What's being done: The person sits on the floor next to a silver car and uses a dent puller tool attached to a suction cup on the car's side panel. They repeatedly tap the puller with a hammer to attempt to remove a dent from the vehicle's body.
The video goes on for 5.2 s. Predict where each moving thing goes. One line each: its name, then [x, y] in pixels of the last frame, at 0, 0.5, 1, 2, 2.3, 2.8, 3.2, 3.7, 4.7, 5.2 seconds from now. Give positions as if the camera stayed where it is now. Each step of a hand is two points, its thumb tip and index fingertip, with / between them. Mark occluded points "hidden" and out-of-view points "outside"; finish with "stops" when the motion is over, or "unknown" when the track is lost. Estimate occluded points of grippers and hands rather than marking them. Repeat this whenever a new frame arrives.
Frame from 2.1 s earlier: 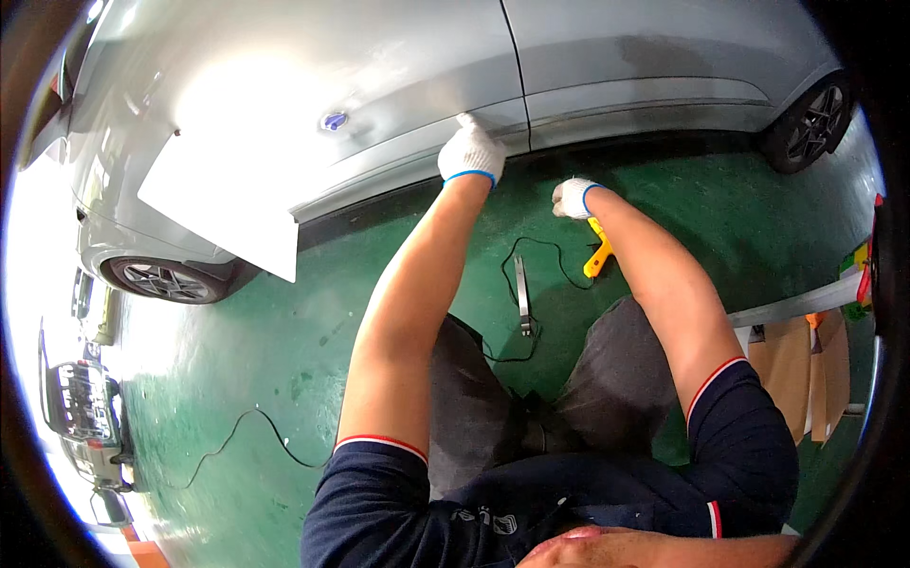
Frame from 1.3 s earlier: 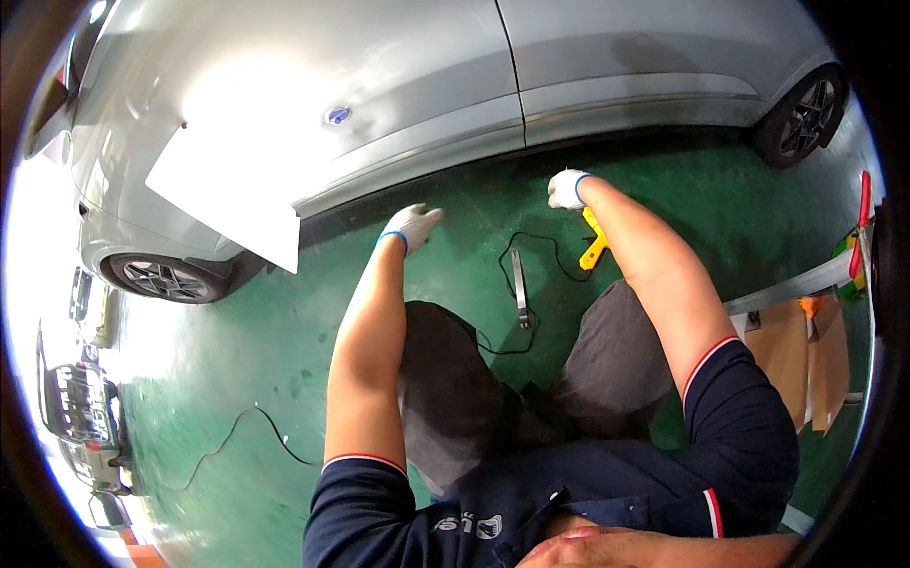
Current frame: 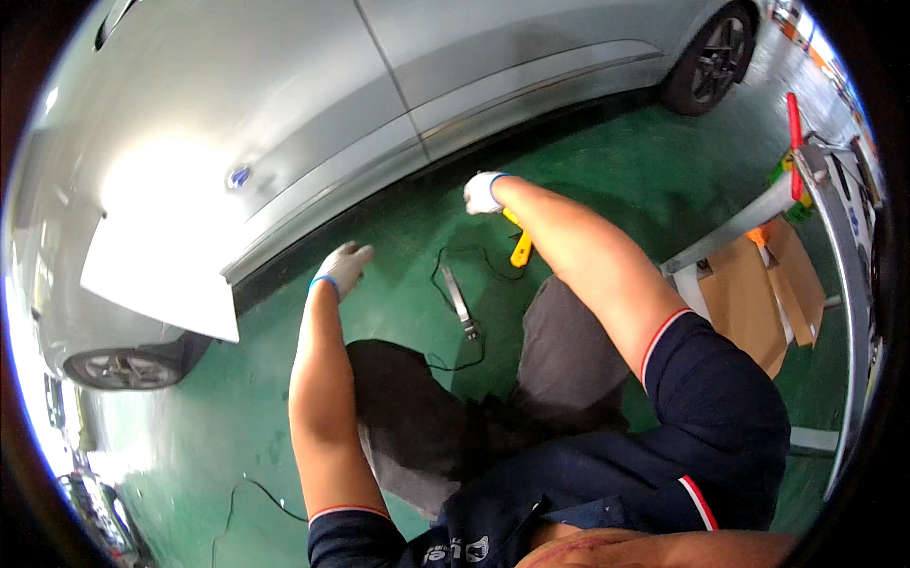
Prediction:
left hand: [371, 247]/[359, 247] [327, 209]/[318, 218] [326, 207]/[318, 215] [365, 261]/[359, 270] [358, 248]/[358, 258] [364, 248]/[359, 259] [364, 248]/[361, 261] [365, 260]/[357, 261] [356, 250]/[355, 258] [355, 251]/[354, 258]

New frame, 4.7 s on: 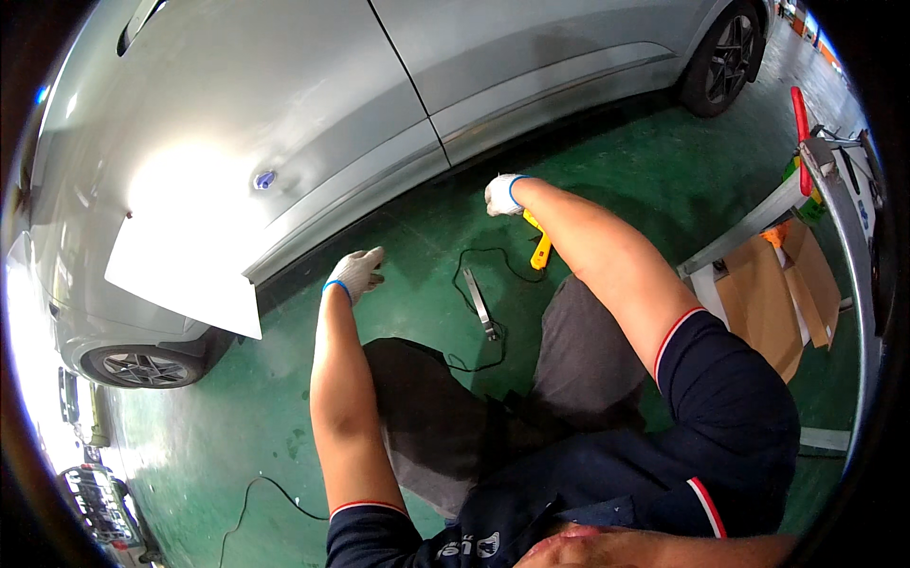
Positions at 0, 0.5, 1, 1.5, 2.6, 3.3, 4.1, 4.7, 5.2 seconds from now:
left hand: [381, 248]/[379, 257] [379, 250]/[378, 256] [380, 249]/[380, 258] [379, 257]/[379, 267] [399, 255]/[389, 254] [361, 224]/[340, 225] [419, 240]/[413, 237] [425, 239]/[422, 244] [418, 238]/[415, 238]
right hand: [492, 214]/[496, 209] [491, 216]/[493, 210] [489, 201]/[489, 192] [445, 160]/[438, 148] [526, 178]/[528, 170] [515, 225]/[521, 222] outside unknown

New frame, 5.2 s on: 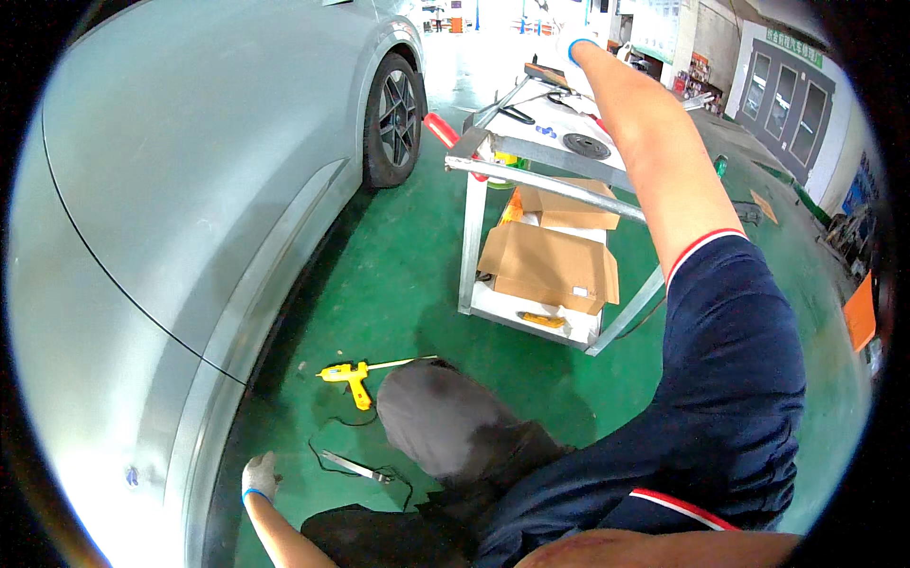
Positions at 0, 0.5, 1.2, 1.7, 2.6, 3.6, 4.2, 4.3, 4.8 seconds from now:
metal slide hammer dent puller: [557, 71] [485, 52] [233, 280] [242, 459] [277, 479] [265, 495] [263, 497] [262, 499] [266, 503]
left hand: [270, 454]/[270, 456] [271, 452]/[271, 456] [226, 410]/[189, 385] [271, 452]/[288, 454] [259, 485]/[257, 492] [148, 454]/[129, 467] [145, 468]/[129, 477] [140, 467]/[128, 478] [146, 460]/[135, 465]
right hand: [549, 42]/[556, 35] [493, 15]/[494, 4] [224, 144]/[225, 145] [191, 455]/[200, 460] [273, 489]/[277, 486] [266, 494]/[267, 494] [263, 496]/[263, 497] [264, 497]/[264, 498] [267, 503]/[266, 501]

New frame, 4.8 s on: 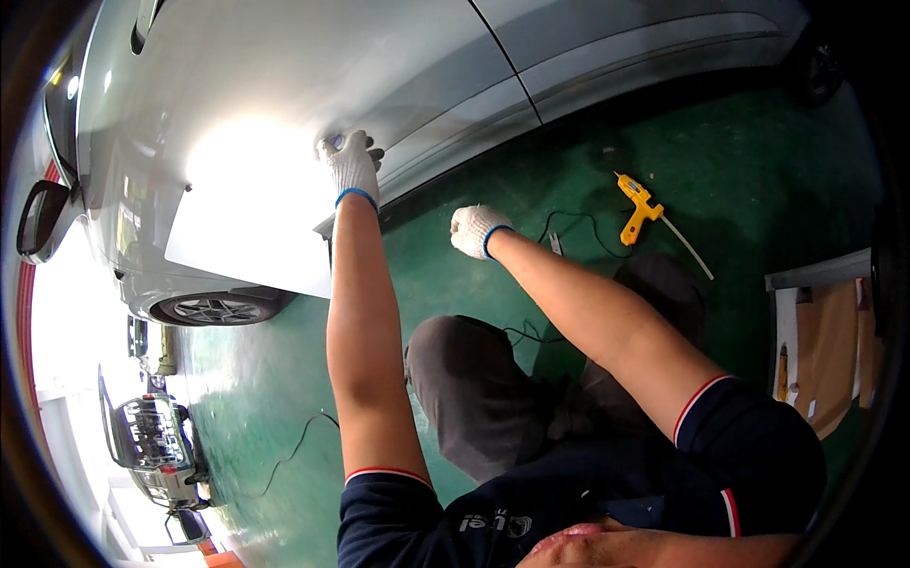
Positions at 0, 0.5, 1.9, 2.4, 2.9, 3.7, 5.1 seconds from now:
left hand: [363, 132]/[346, 130] [376, 141]/[329, 135] [381, 133]/[333, 141] [386, 149]/[331, 137] [360, 154]/[330, 141] [347, 163]/[320, 146] [343, 169]/[323, 140]

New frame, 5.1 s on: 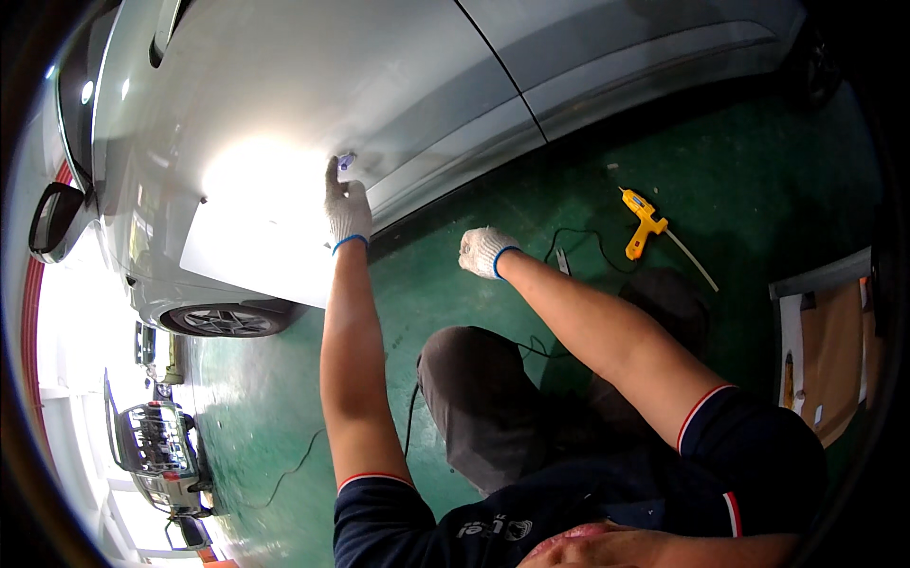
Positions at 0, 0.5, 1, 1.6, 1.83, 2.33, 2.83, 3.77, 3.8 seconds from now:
left hand: [356, 185]/[336, 157] [359, 188]/[337, 150] [342, 164]/[324, 168] [348, 150]/[340, 165] [343, 155]/[339, 163] stops

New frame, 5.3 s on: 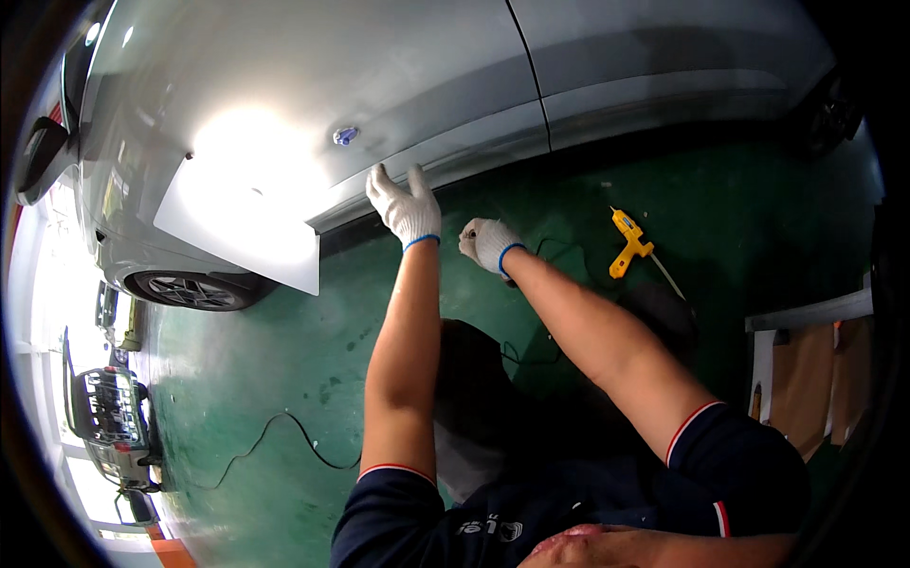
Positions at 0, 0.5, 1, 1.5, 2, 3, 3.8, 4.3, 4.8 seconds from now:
left hand: [412, 169]/[376, 167] [404, 147]/[353, 127] [454, 218]/[455, 226] [470, 220]/[470, 221] [468, 219]/[471, 224] [471, 222]/[474, 220] [469, 221]/[471, 222] [467, 223]/[469, 221] [403, 168]/[396, 167]

